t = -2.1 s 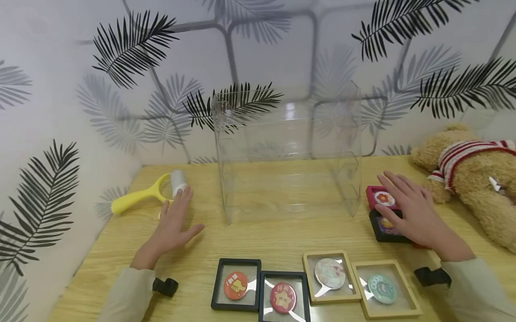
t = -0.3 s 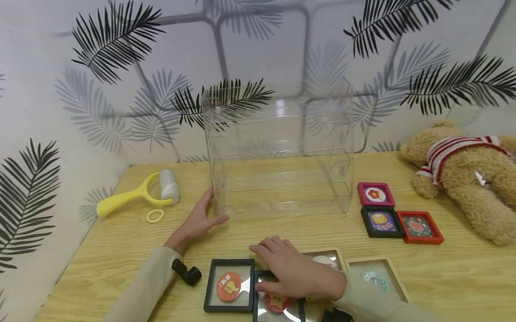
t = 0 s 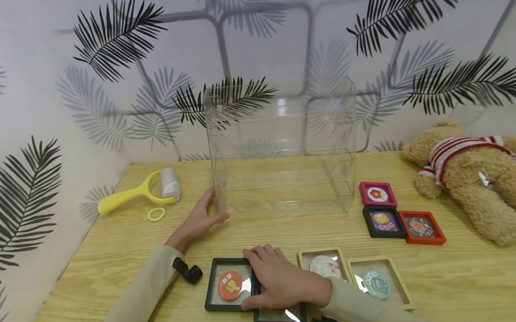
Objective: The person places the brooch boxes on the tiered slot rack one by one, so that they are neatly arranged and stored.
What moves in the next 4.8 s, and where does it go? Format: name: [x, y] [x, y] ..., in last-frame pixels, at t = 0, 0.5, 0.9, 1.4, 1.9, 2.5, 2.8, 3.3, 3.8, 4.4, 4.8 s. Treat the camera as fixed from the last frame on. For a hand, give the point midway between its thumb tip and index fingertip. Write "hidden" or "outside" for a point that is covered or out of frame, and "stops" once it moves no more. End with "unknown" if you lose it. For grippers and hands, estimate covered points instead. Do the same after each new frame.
black brooch box with orange badge: [231, 285] [230, 285] [229, 281] [226, 273] [227, 265] [235, 245] [229, 220] [245, 155] [251, 85] [241, 98] [241, 97]
right hand: [244, 267] [241, 273] [239, 267] [239, 262] [242, 243] [245, 222] [250, 204] [266, 152] [266, 85] [256, 85] [264, 87]

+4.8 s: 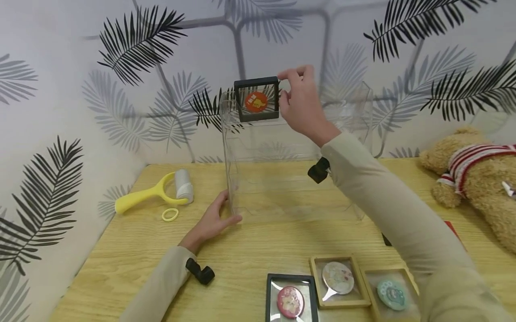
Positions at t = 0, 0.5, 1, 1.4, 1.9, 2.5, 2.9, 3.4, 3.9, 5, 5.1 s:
black brooch box with red star badge: [291, 302] [291, 302] [291, 302] [291, 302] [291, 302] [291, 302] [292, 302] [290, 300] [286, 289] [299, 194] [302, 175]
right hand: [280, 91] [287, 135] [294, 180] [303, 212] [306, 248] [305, 288] [301, 290] [296, 285] [299, 278] [315, 193] [319, 174]

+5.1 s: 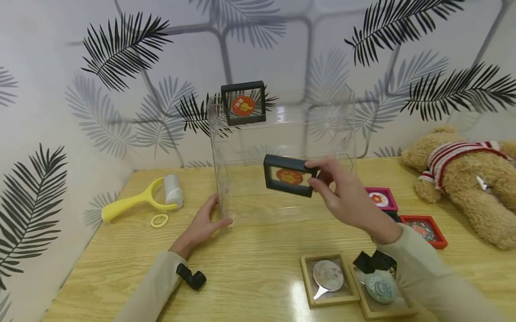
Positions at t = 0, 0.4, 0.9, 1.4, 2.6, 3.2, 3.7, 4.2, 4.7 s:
black brooch box with red star badge: [289, 175] [310, 91] [305, 79] [305, 86] [305, 96] stops
right hand: [306, 174] [321, 100] [320, 78] [320, 81] [330, 121] [337, 171] [335, 212] [328, 238] [331, 261]

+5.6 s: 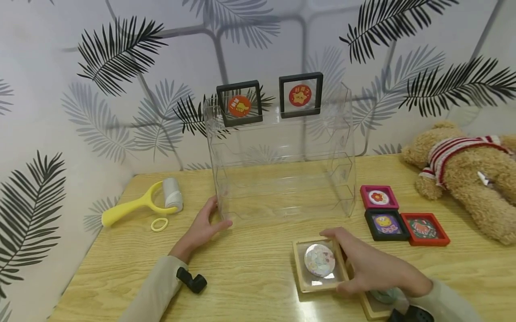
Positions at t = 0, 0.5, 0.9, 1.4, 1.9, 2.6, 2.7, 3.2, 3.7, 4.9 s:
tan brooch box with white badge: [320, 264] [314, 258] [306, 225] [284, 159] [257, 127] [247, 140] stops
right hand: [323, 252] [320, 235] [319, 207] [300, 153] [273, 121] [261, 130] [265, 129] [294, 145] [322, 194] [378, 266]

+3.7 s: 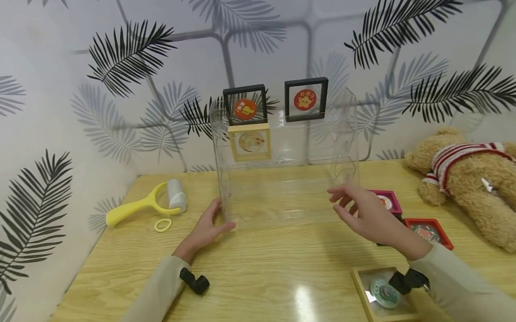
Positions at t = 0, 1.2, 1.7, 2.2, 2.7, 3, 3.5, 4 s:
tan brooch box with teal badge: [386, 293] [386, 293] [381, 286] [377, 278] [372, 271] [355, 260] [341, 180] [318, 136]
right hand: [326, 196] [381, 270] unknown

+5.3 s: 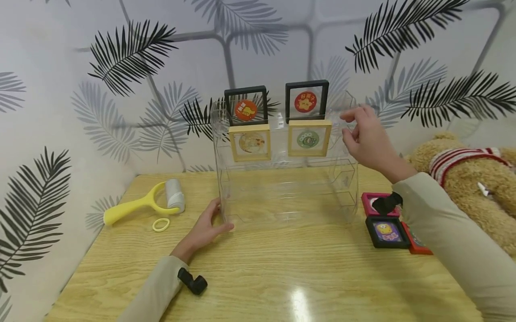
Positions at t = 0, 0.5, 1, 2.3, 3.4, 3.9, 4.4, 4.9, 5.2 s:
pink brooch box with flower badge: [380, 205] [380, 205] [380, 205] [373, 198] [382, 178] [393, 161] [324, 163] [269, 171] [262, 180]
right hand: [338, 128] [366, 149] [372, 190] [369, 196] [383, 176] [395, 166] [333, 168] [279, 167] [268, 171]

